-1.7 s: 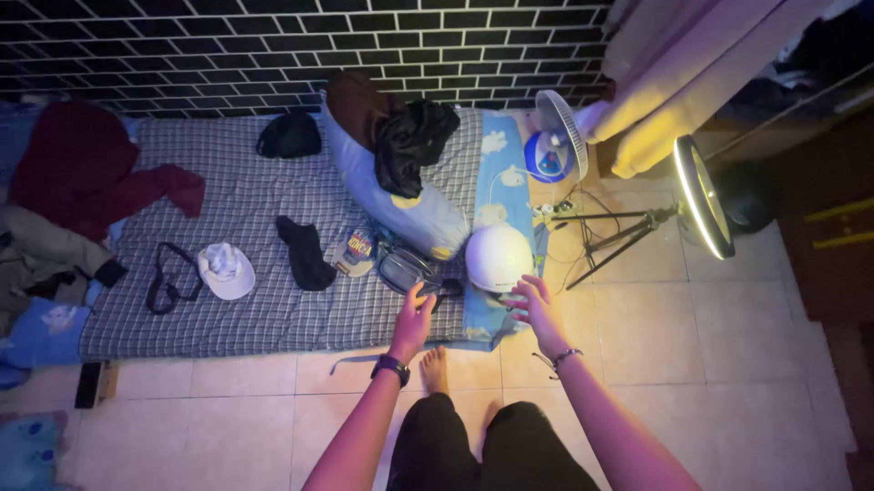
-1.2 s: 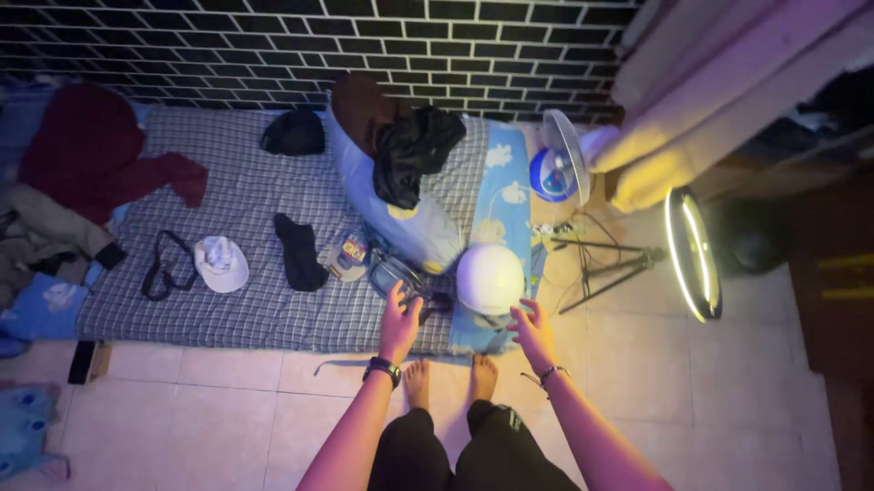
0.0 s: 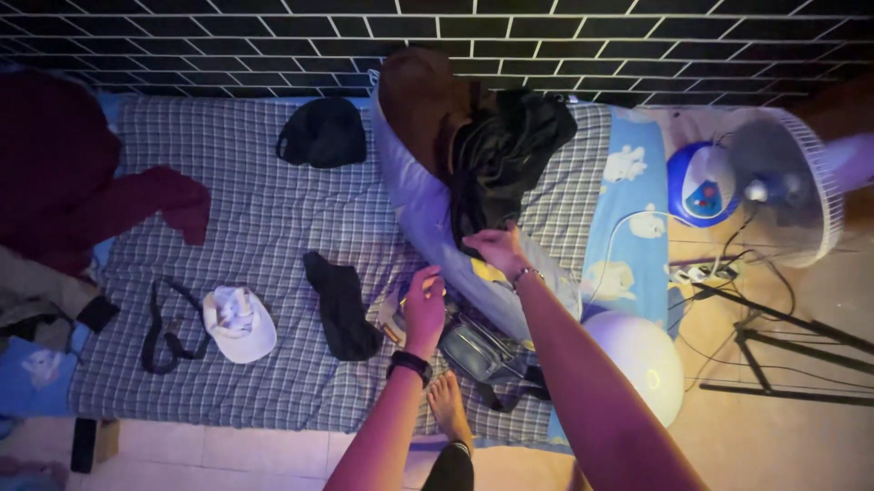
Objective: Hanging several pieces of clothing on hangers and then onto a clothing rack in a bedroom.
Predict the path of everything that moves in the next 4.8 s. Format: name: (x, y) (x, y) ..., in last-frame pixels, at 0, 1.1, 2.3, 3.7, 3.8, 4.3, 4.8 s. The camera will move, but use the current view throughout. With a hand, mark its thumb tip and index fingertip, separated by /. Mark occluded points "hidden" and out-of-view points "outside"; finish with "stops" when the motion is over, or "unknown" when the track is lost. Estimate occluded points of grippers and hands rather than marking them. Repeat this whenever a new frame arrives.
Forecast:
black long-sleeved shirt: (503, 164) (594, 453) outside hidden hidden hidden hidden
left hand: (442, 280)/(439, 270) (485, 262)/(477, 235) outside unknown
right hand: (471, 239)/(472, 237) (746, 443)/(732, 409) outside unknown

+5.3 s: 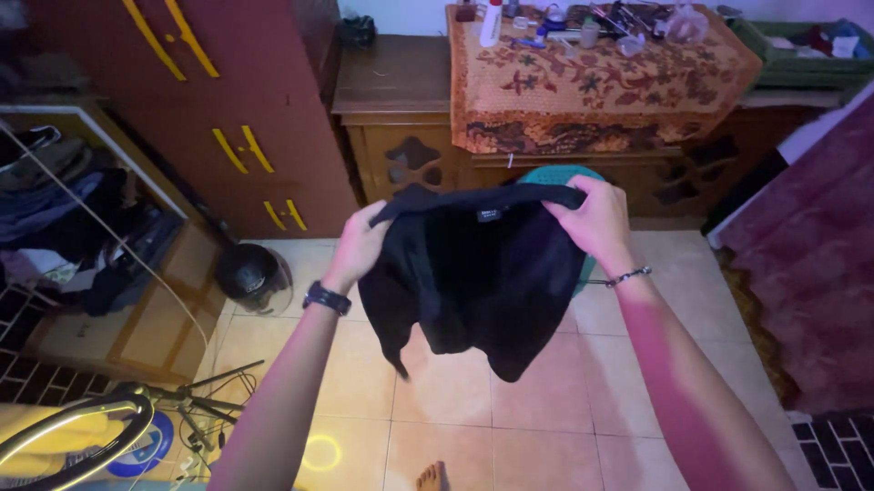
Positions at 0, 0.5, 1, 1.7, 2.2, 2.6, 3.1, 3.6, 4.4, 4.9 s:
black long-sleeved shirt: (471, 280) (449, 275) (372, 296) (345, 286) (354, 271) (391, 239) (412, 242) (410, 316) (339, 305) (320, 304)
left hand: (393, 213)/(392, 217) (398, 203)/(398, 200) (391, 221)/(388, 202) (314, 202)/(318, 191) (407, 263)/(408, 245) (415, 268)/(412, 245) (417, 258)/(416, 241) (396, 251)/(401, 234) (325, 222)/(327, 208) (210, 281)/(199, 276)
right hand: (545, 201)/(563, 195) (517, 211)/(562, 193) (418, 278)/(386, 301) (381, 336)/(389, 325) (374, 253)/(360, 252) (377, 239)/(365, 248) (373, 248)/(365, 249) (379, 270)/(369, 267) (366, 307)/(357, 272) (370, 243)/(363, 229)

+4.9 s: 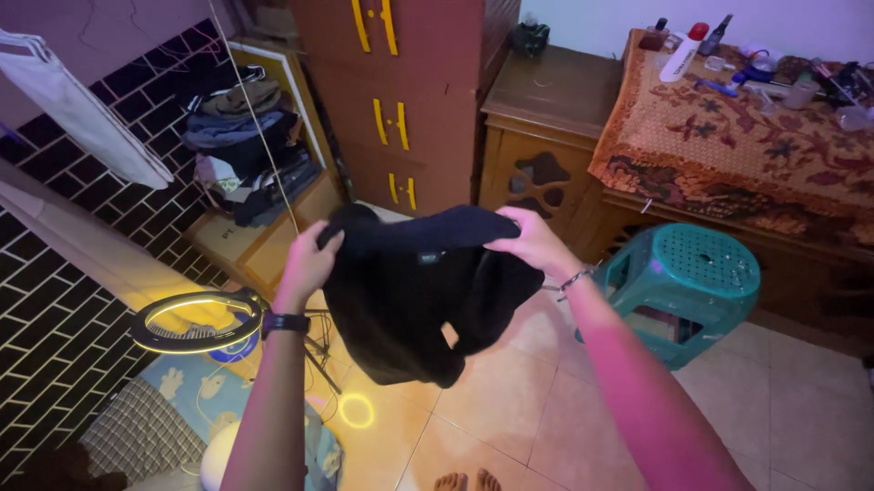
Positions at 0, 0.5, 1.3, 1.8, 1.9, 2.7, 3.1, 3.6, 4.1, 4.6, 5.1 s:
black long-sleeved shirt: (423, 286) (471, 336) (491, 286) (472, 245) (460, 238) (336, 148) (288, 122) (253, 79) (264, 78) (280, 117) (308, 148)
pink wire hanger: hidden hidden hidden hidden hidden (199, 20) (199, 20) (188, 31) (187, 37) (227, 10) (309, 45)
left hand: (342, 235)/(335, 228) (470, 276)/(463, 241) (449, 275)/(439, 262) (393, 257)/(385, 254) (376, 242)/(369, 243) (249, 90)/(261, 100) (219, 46)/(219, 44) (197, 34)/(203, 43) (198, 26)/(205, 41) (196, 50)/(200, 53) (226, 80)/(234, 92)
right hand: (487, 245)/(484, 229) (467, 262)/(467, 247) (540, 200)/(535, 193) (514, 128)/(512, 119) (504, 124)/(505, 115) (379, 106)/(378, 111) (281, 50)/(277, 55) outside outside/(144, 6) outside (292, 11)/(290, 18)

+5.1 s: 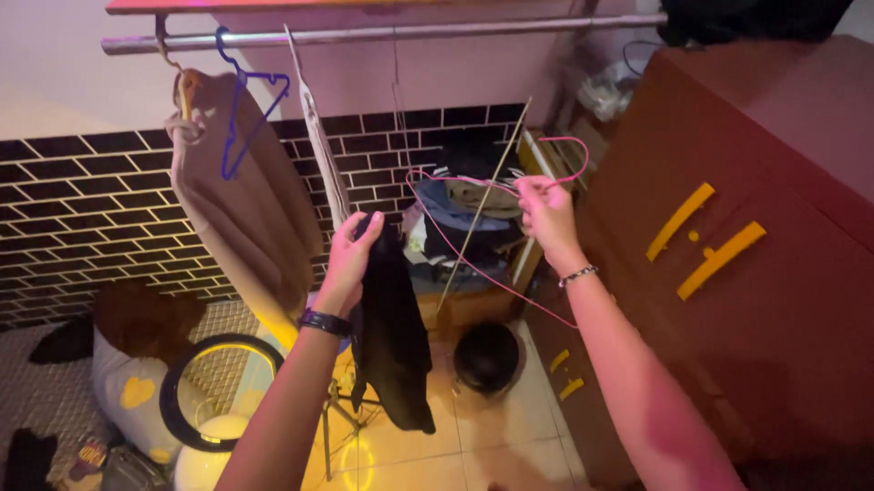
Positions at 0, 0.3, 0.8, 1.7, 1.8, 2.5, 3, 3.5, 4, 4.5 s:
black long-sleeved shirt: (392, 334) (407, 366) (427, 464) (427, 438) (427, 433) outside (386, 440) (404, 424) (460, 436) (476, 449)
pink wire hanger: (503, 232) (527, 300) (580, 417) (470, 406) (467, 402) (478, 413) (417, 392) (424, 374) (466, 386) (483, 399)
left hand: (379, 217)/(380, 229) (384, 256)/(384, 264) (405, 320)/(396, 329) (416, 406)/(407, 392) (414, 392)/(406, 367) (382, 368)/(372, 352) (323, 367)/(318, 364) (321, 375)/(317, 380) (402, 373)/(392, 364) (407, 382)/(408, 380)
right hand: (524, 183)/(518, 187) (534, 268)/(520, 269) (583, 371)/(566, 375) (470, 369)/(462, 373) (468, 354)/(460, 357) (470, 412)/(445, 380) (444, 401)/(443, 355) (508, 343)/(516, 328) (533, 324)/(546, 314) (571, 321)/(575, 303)

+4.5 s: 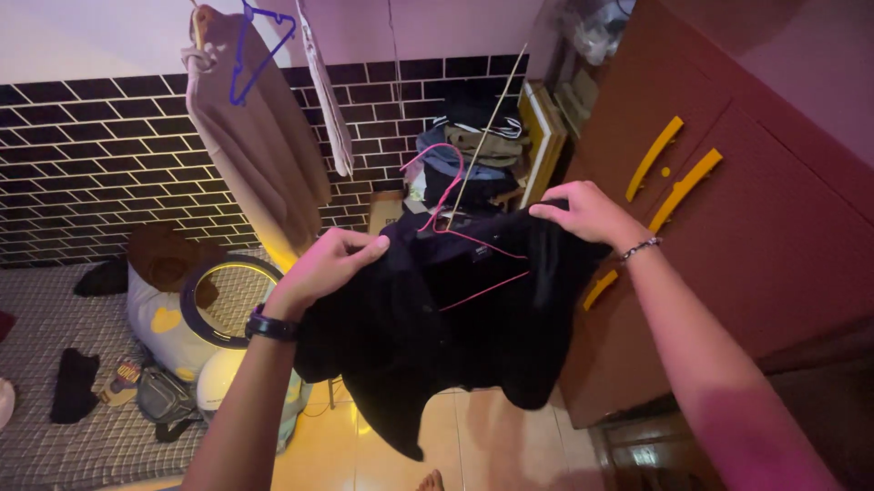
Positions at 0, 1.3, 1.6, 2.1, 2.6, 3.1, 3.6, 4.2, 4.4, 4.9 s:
black long-sleeved shirt: (444, 314) (350, 311) (316, 339) (331, 335) (334, 359) (376, 309) (407, 295) (372, 318) (359, 321) (362, 343)
pink wire hanger: (448, 263) (397, 217) (321, 224) (330, 292) (214, 290) (396, 302) (423, 276) (357, 315) (368, 315) (413, 346)
left hand: (384, 244)/(388, 251) (300, 192)/(327, 218) (227, 235)/(248, 234) (215, 251)/(237, 242) (218, 250)/(233, 264) (340, 279)/(343, 273) (369, 235)/(376, 220) (317, 229)/(334, 222) (309, 235)/(316, 239) (359, 298)/(368, 289)
right hand: (533, 214)/(541, 205) (383, 336)/(370, 333) (389, 300)/(382, 301) (416, 287)/(390, 282) (379, 332)/(369, 319) (407, 258)/(395, 240) (430, 265)/(421, 231) (448, 294)/(442, 291) (429, 311)/(416, 297) (375, 274)/(362, 260)

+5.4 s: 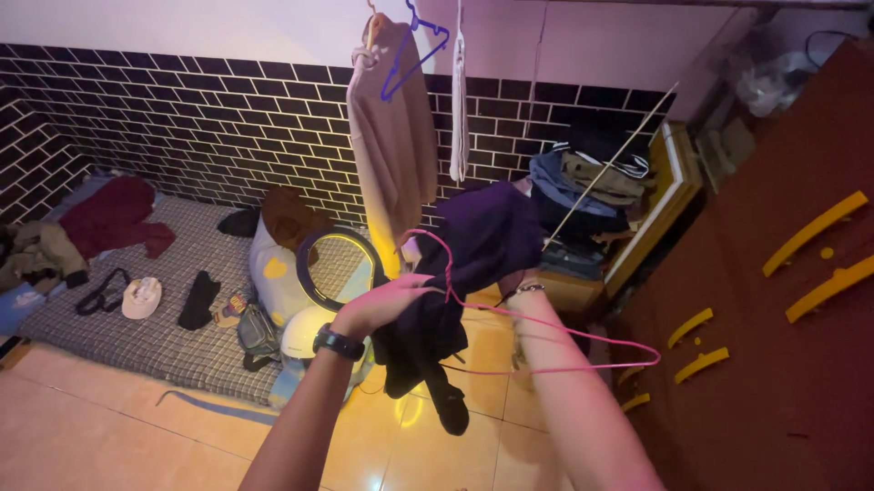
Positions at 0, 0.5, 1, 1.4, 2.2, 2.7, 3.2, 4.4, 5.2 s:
black long-sleeved shirt: (451, 280) (482, 286) (501, 288) (527, 275) (548, 287) (506, 316) (492, 323) (463, 306) (534, 313)
pink wire hanger: (485, 338) (489, 338) (507, 333) (529, 315) (540, 328) (533, 340) (519, 344) (478, 296) (524, 275)
left hand: (428, 291)/(437, 284) (443, 300)/(456, 302) (464, 293)/(474, 296) (486, 264)/(492, 267) (497, 291)/(509, 290) (491, 286)/(503, 292) (484, 275)/(496, 275) (443, 229)/(443, 238) (501, 241)/(489, 233)
right hand: (476, 228)/(480, 202) (489, 227)/(501, 194) (532, 228)/(543, 199) (579, 262)/(589, 235) (597, 215)/(605, 194) (542, 256)/(547, 247) (525, 278)/(509, 273) (571, 234)/(584, 220) (650, 216)/(658, 200)

